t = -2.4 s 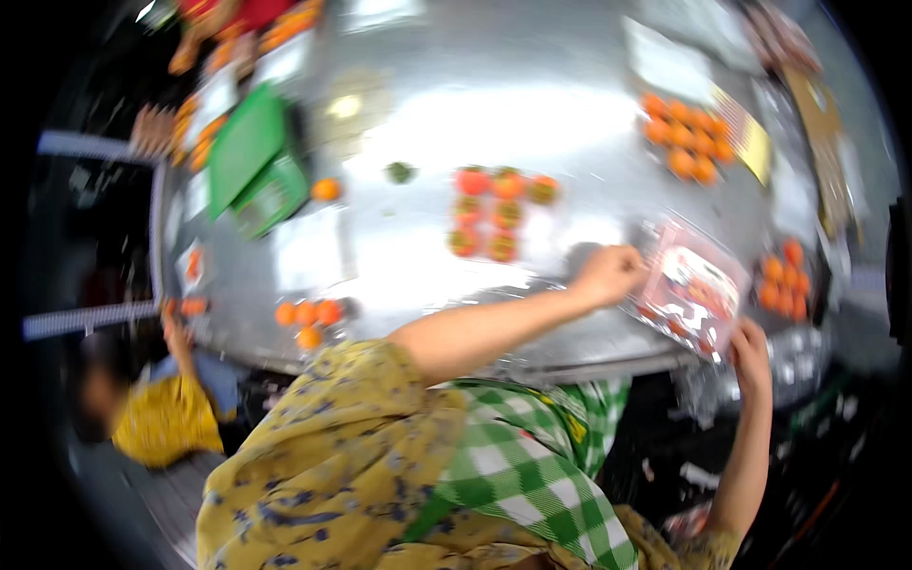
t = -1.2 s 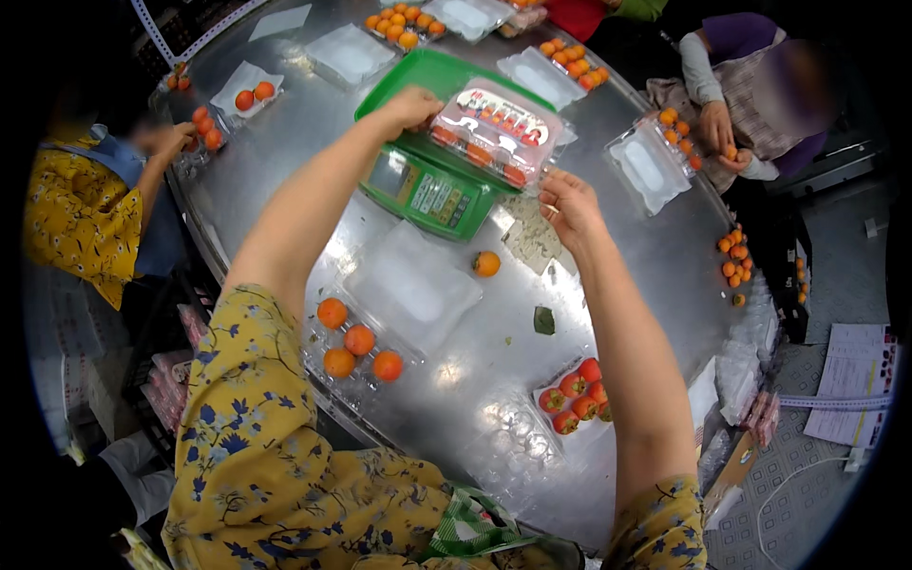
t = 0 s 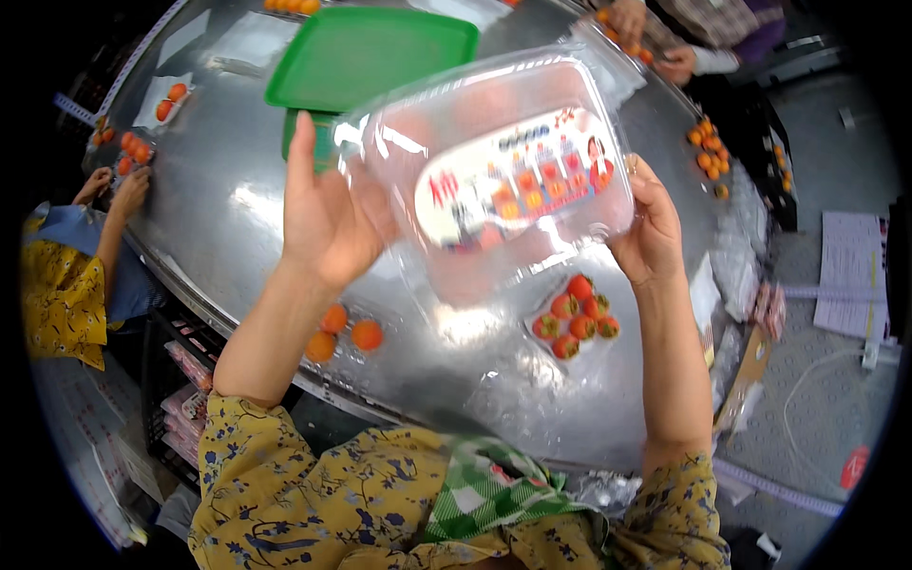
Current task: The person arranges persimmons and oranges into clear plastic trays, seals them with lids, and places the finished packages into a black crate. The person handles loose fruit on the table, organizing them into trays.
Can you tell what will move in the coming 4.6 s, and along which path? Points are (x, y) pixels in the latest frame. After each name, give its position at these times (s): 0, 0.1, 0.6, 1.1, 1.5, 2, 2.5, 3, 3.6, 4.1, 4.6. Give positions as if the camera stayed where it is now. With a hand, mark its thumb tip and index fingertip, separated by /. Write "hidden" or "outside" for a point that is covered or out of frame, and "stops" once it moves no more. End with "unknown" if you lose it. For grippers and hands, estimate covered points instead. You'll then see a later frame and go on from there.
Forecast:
labeled clear clamshell of persimmons: (489, 178) (516, 274) (524, 415) (523, 417) (526, 423) (524, 421) (555, 428) (569, 435) (570, 439) (583, 485) (600, 569)
left hand: (311, 113)/(411, 118) (347, 183)/(458, 207) (475, 407)/(499, 379) (482, 422)/(506, 388) (500, 409)/(503, 380) (492, 399)/(499, 366) (539, 414)/(554, 405) (572, 427)/(590, 467) (576, 439)/(579, 479) (592, 488)/(562, 511) (617, 558)/(616, 531)
right hand: (629, 176)/(618, 173) (642, 237)/(631, 234) (622, 391)/(603, 368) (584, 411)/(574, 412) (581, 417)/(578, 428) (555, 460)/(561, 454) (615, 486)/(658, 454) (668, 367)/(637, 358) (665, 407)/(640, 397) (662, 489)/(652, 471) outside

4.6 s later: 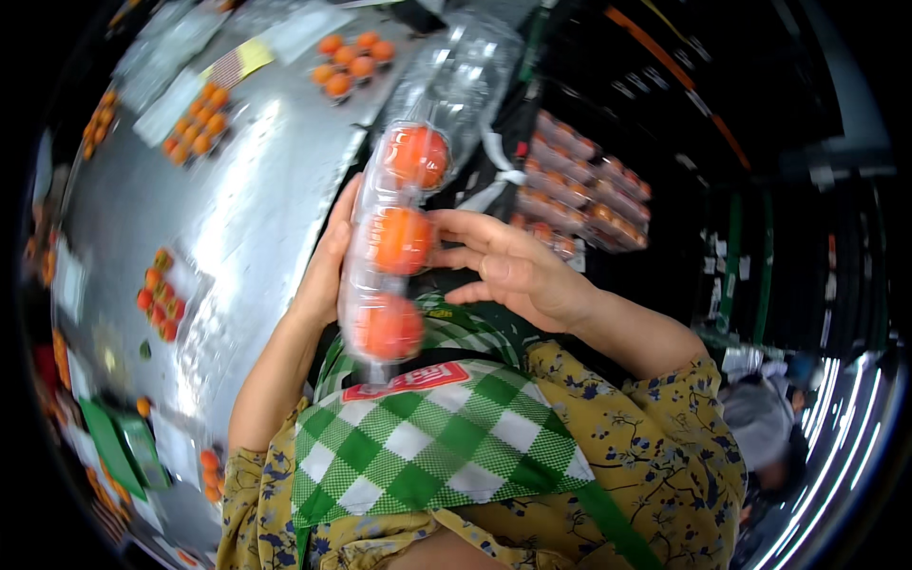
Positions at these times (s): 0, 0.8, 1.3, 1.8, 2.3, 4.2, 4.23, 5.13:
labeled clear clamshell of persimmons: (390, 245) (595, 270) (581, 252) (606, 252) hidden hidden hidden hidden
orange persimmon: (162, 259) (162, 259) (162, 259) (162, 259) (162, 259) (168, 262) (167, 261) (160, 331)
left hand: (355, 216)/(365, 188) (470, 271)/(468, 214) (454, 282)/(443, 232) (476, 277)/(458, 237) (260, 354)/(270, 345) (197, 352)/(201, 360) (195, 348)/(199, 354) (188, 346)/(161, 330)
right hand: (468, 260)/(425, 224) (603, 285)/(599, 267) (594, 261)/(590, 243) (604, 263)/(605, 223) (629, 186)/(641, 164) (188, 256)/(169, 250) (186, 256)/(167, 248) (173, 302)/(176, 332)

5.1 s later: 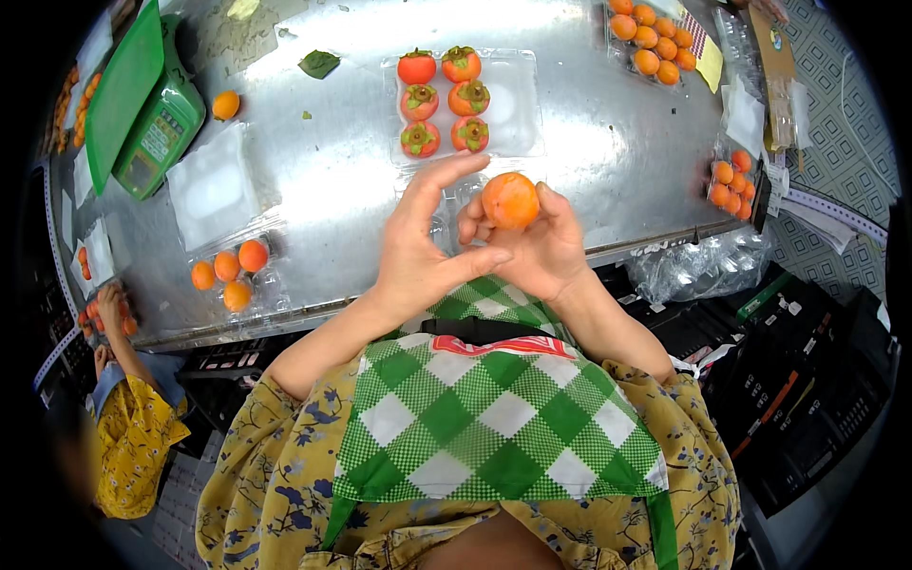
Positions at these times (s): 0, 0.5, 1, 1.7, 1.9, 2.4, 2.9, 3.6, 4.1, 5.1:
orange persimmon: (510, 201) (479, 228) (471, 246) (469, 238) (485, 230) (482, 233) (484, 240) (486, 237) (483, 237) (486, 254)
left hand: (502, 249)/(475, 168) (489, 253)/(484, 198) (471, 280)/(483, 207) (438, 203)/(494, 216) (454, 207)/(490, 201) (481, 252)/(485, 201) (473, 248)/(480, 203) (488, 269)/(478, 210) (483, 271)/(473, 210) (464, 228)/(488, 207)
right hand: (545, 183)/(484, 193) (518, 207)/(470, 198) (523, 229)/(491, 220) (481, 272)/(469, 207) (483, 251)/(490, 200) (482, 251)/(488, 208) (485, 260)/(488, 213) (507, 250)/(502, 206) (498, 254)/(496, 210) (497, 283)/(483, 222)

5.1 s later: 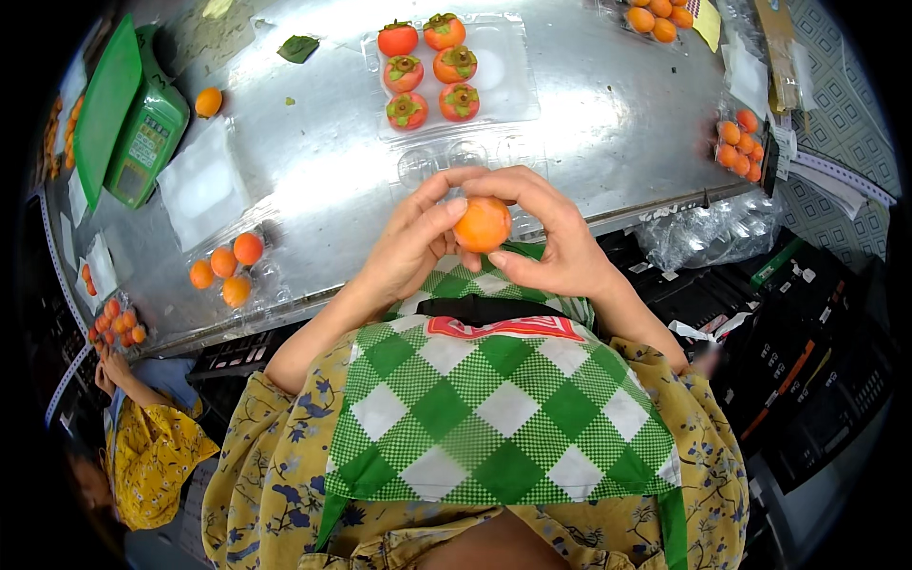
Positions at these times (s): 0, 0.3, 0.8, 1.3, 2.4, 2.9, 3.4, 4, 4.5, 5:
orange persimmon: (482, 224) (497, 205) (502, 199) (741, 110) (731, 109) stops
red-orange persimmon: (459, 101) (459, 101) (459, 101) (459, 101) (459, 102) (461, 159) (472, 184) (483, 197) stops
left hand: (457, 197)/(483, 175) (442, 177)/(470, 165) (473, 215)/(471, 168) (432, 192)/(431, 158) (434, 181)/(432, 154) (429, 148)/(461, 144) (433, 168)/(478, 153) (452, 187)/(485, 168) (462, 194)/(482, 170) (459, 195)/(482, 172)
right hand: (497, 255)/(475, 190) (505, 235)/(492, 174) (503, 232)/(502, 168) (734, 108)/(747, 113) (451, 126)/(475, 70) (469, 182)/(460, 98) (503, 194)/(478, 147) (509, 201)/(485, 164) (509, 211)/(482, 169) (511, 209)/(484, 169)

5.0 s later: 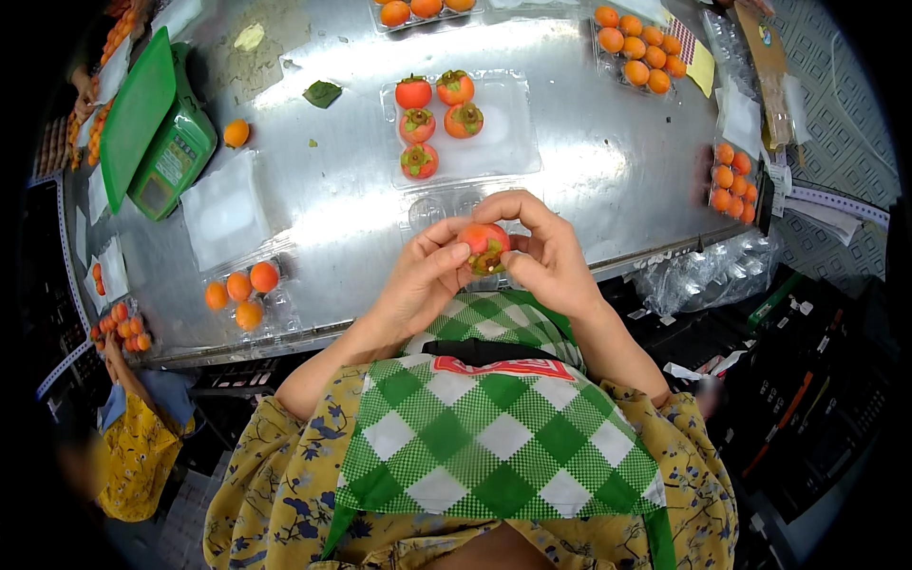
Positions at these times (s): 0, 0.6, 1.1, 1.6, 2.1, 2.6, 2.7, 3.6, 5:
red-orange persimmon: (483, 248) (476, 237) (472, 232) (479, 235) (521, 231) (488, 230) (477, 225) (516, 212) (416, 252)
left hand: (463, 244)/(485, 224) (450, 229)/(479, 206) (439, 219)/(476, 203) (443, 221)/(491, 220) (476, 270)/(470, 187) (468, 222)/(483, 200) (444, 199)/(482, 208) (454, 224)/(468, 224) (434, 256)/(432, 214)
right hand: (509, 257)/(486, 221) (543, 202)/(527, 215) (517, 244)/(518, 204) (478, 264)/(489, 202) (549, 191)/(489, 230) (528, 214)/(499, 259) (523, 229)/(513, 232) (546, 196)/(497, 195) (438, 263)/(437, 214)

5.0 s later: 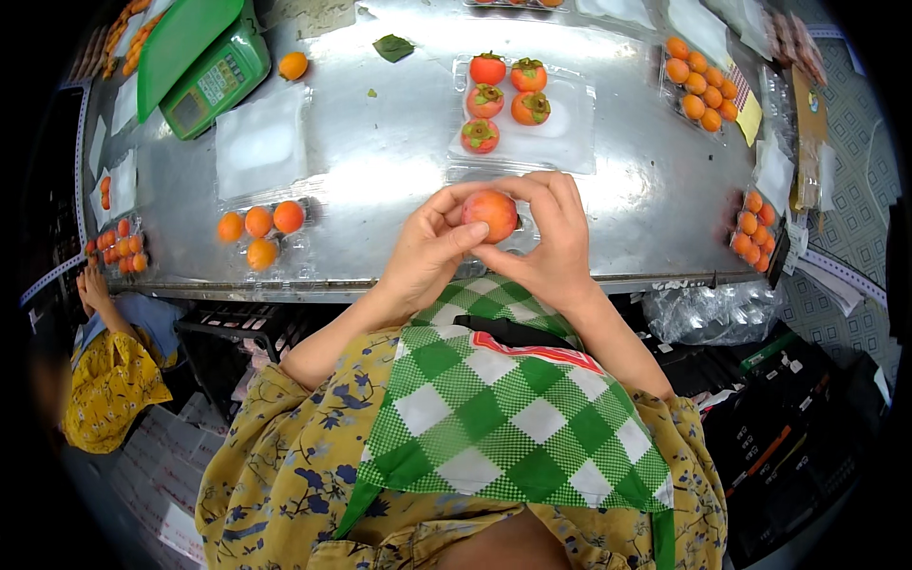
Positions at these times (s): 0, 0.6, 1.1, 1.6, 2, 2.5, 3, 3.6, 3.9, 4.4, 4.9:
red-orange persimmon: (489, 215) (478, 216) (309, 242) (289, 255) (291, 251) stops
red-orange persimmon: (479, 135) (479, 135) (479, 135) (479, 135) (479, 135) (481, 135) (503, 197) (508, 220) (509, 217) (508, 218) (507, 226)
left hand: (488, 228)/(489, 187) (492, 235)/(490, 195) (344, 254)/(313, 220) (299, 270)/(280, 239) (301, 263)/(279, 237) (345, 242)/(323, 214) (504, 233)/(494, 158) (477, 200)/(519, 202) (499, 229)/(508, 193) (499, 227)/(511, 195) (499, 220)/(516, 204)
right hand: (487, 236)/(502, 186) (499, 240)/(500, 189) (495, 236)/(500, 183) (517, 213)/(522, 174) (504, 171)/(514, 133) (473, 151)/(486, 116) (529, 182)/(506, 161) (499, 249)/(521, 183) (505, 254)/(530, 186) (507, 252)/(531, 198) (501, 251)/(519, 195)

